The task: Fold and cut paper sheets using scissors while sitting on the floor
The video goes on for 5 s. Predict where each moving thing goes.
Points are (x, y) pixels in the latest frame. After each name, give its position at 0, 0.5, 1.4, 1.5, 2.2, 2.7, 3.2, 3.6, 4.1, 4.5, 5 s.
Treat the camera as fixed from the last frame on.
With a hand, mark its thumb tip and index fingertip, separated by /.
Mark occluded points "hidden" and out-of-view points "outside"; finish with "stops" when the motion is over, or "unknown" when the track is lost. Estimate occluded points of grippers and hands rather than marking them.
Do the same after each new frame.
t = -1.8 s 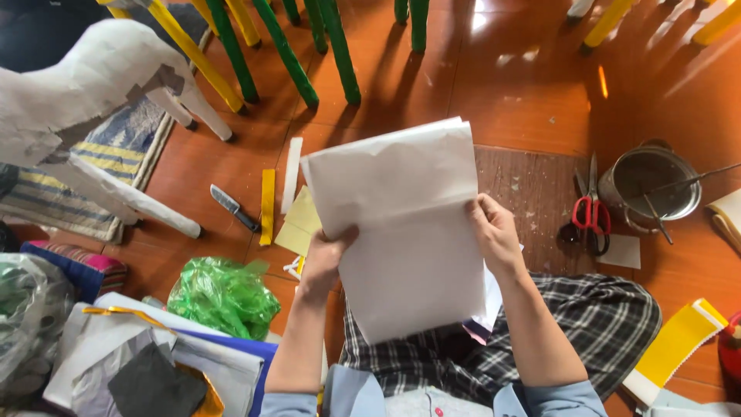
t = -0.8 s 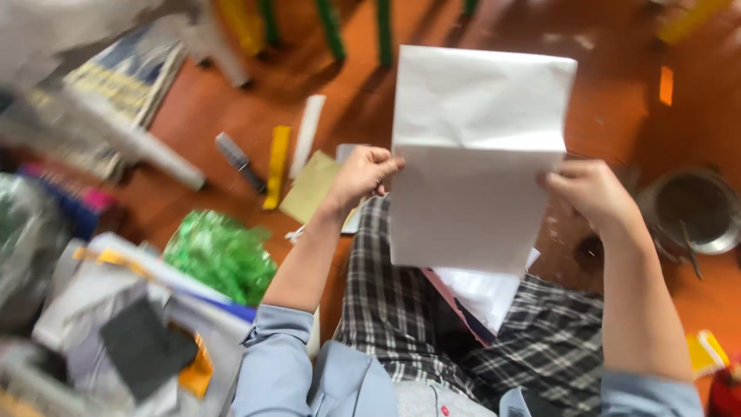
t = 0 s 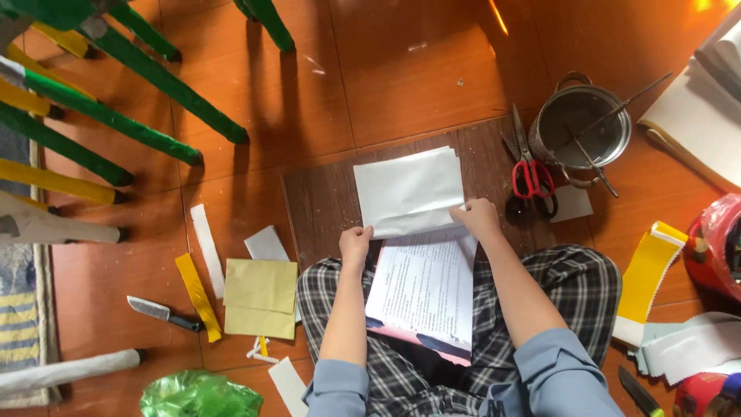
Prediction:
left hand: (372, 230)/(371, 239) (363, 188)/(351, 182) (362, 196)/(363, 199) (361, 194)/(359, 196) (356, 190)/(356, 196) (357, 191)/(356, 198) (374, 215)/(362, 216) (380, 234)/(374, 205) (375, 250)/(369, 220) (380, 255)/(372, 213) (375, 217)/(371, 215)
right hand: (448, 207)/(466, 214) (438, 196)/(454, 170) (442, 190)/(446, 162) (443, 189)/(439, 172) (443, 187)/(437, 176) (388, 202)/(392, 179) (407, 197)/(420, 166) (403, 195)/(415, 165) (353, 219)/(347, 200) (415, 205)/(412, 185) (424, 196)/(427, 177)

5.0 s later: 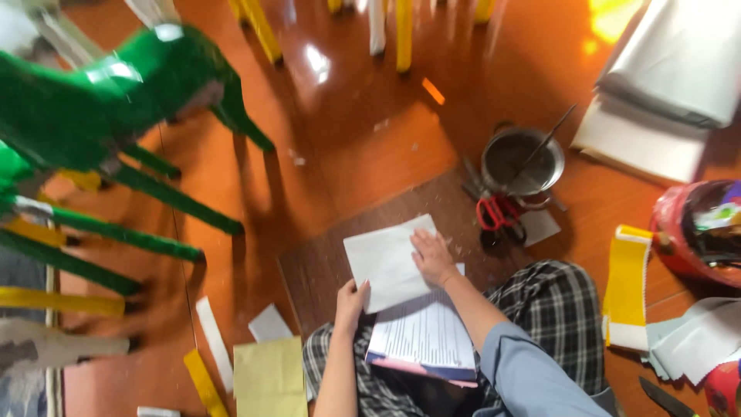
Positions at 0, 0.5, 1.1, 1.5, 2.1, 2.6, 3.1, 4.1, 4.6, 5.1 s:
folded white paper sheets: (391, 262) (418, 309) (404, 358) (391, 362) (396, 372) (363, 347) (340, 332) (338, 383) (347, 394) (369, 375)
left hand: (370, 281)/(366, 279) (386, 325)/(392, 312) (347, 405)/(346, 406) (330, 412)/outside (313, 372)/(313, 374) (358, 368)/(354, 369) (313, 359)/(317, 359) outside outside outside/(312, 397)
right hand: (410, 252)/(409, 235) (430, 286)/(431, 281) (432, 330)/(437, 329) (425, 328)/(430, 330) (413, 328)/(419, 328) (398, 321)/(390, 310) (411, 308)/(378, 310) (417, 334)/(406, 327) (409, 328)/(402, 325) (415, 327)/(415, 328)

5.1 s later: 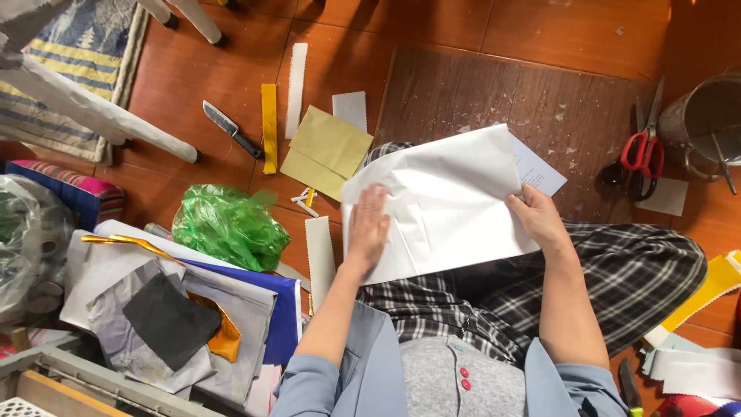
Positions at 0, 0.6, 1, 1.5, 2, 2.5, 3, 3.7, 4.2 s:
folded white paper sheets: (440, 205) (463, 187) (423, 117) (418, 91) (401, 213) (404, 219) (419, 214) (453, 242) (456, 241)
left hand: (383, 216)/(378, 188) (404, 166)/(406, 156) (346, 122)/(356, 133) (337, 145)/(337, 152) (353, 259)/(345, 274) (358, 257)/(346, 275) (373, 193)/(375, 182) (426, 186)/(420, 182) (433, 178)/(430, 178)
right hand: (511, 197)/(509, 197) (556, 168)/(543, 157) (498, 133)/(495, 135) (516, 107)/(515, 106) (457, 245)/(467, 259) (461, 248)/(470, 255) (472, 249)/(490, 220) (443, 191)/(438, 172) (443, 185)/(438, 170)

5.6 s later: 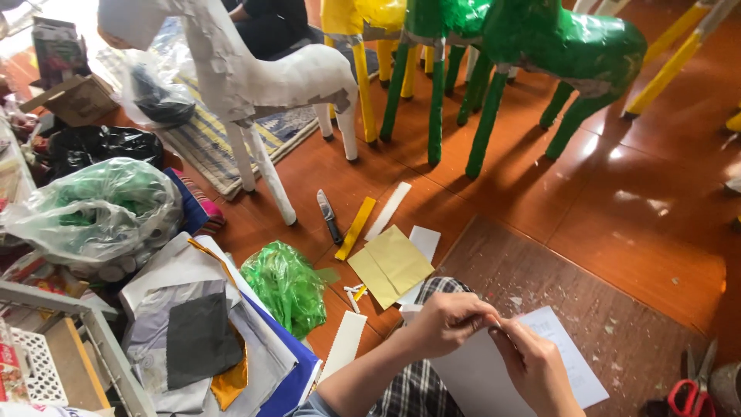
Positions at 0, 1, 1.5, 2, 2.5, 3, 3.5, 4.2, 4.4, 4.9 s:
folded white paper sheets: (475, 371) (465, 345) (467, 347) (464, 352) (462, 349) (473, 358) (474, 373) (477, 356) (495, 346) (490, 354)
left hand: (493, 320)/(498, 320) (477, 304)/(479, 272) (471, 347)/(467, 314) (450, 290)/(446, 267) (433, 282)/(440, 285) (437, 292)/(442, 278) (427, 311)/(424, 305) (441, 273)/(443, 259) (456, 303)/(455, 300) (461, 317)/(456, 321)
right hand: (494, 337)/(491, 328) (498, 345)/(492, 340) (495, 359)/(496, 362) (503, 357)/(499, 350) (507, 356)/(498, 363) (518, 366)/(511, 368) (524, 371)/(518, 378) (528, 366)/(520, 368) (536, 365)/(529, 372) (536, 352)/(528, 347)

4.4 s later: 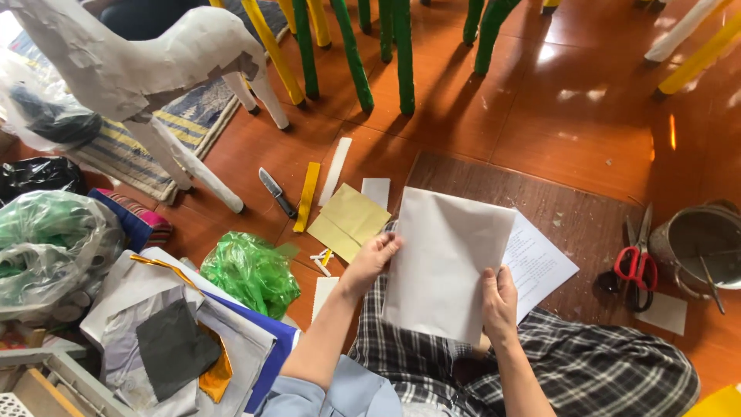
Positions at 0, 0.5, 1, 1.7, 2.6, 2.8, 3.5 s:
folded white paper sheets: (447, 265) (443, 273) (464, 262) (470, 260) (429, 285) (419, 270) (451, 205)
left hand: (400, 236)/(403, 234) (410, 248)/(406, 253) (419, 270)/(410, 278) (398, 260)/(401, 272) (392, 214)/(397, 218) (376, 208)/(379, 211) (443, 272)/(451, 254)
right hand: (487, 270)/(483, 279) (483, 259)/(476, 257) (506, 261)/(502, 257) (513, 263)/(508, 260) (465, 274)/(459, 271) (454, 286)/(447, 276) (492, 230)/(483, 223)

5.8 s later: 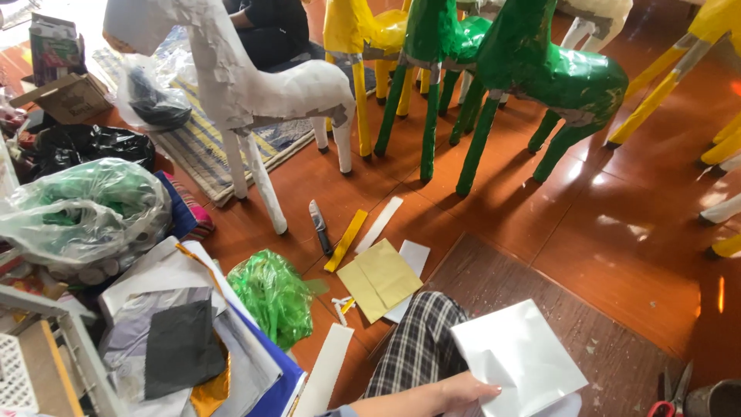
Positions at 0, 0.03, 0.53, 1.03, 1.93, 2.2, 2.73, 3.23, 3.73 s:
folded white paper sheets: (519, 360) (520, 362) (534, 377) (545, 389) (519, 353) (498, 309) (506, 310) (501, 318) (504, 281)
red-handled scissors: (671, 403) (671, 403) (671, 403) (671, 403) outside outside (583, 364) (577, 369) (577, 375)
left hand: (502, 391)/(507, 378) (503, 392)/(506, 379) (519, 406)/(527, 392) outside/(528, 409) (507, 389)/(504, 380) (492, 357)/(488, 346) (514, 379)/(516, 364) (462, 338)/(463, 318) (475, 312)/(470, 304)

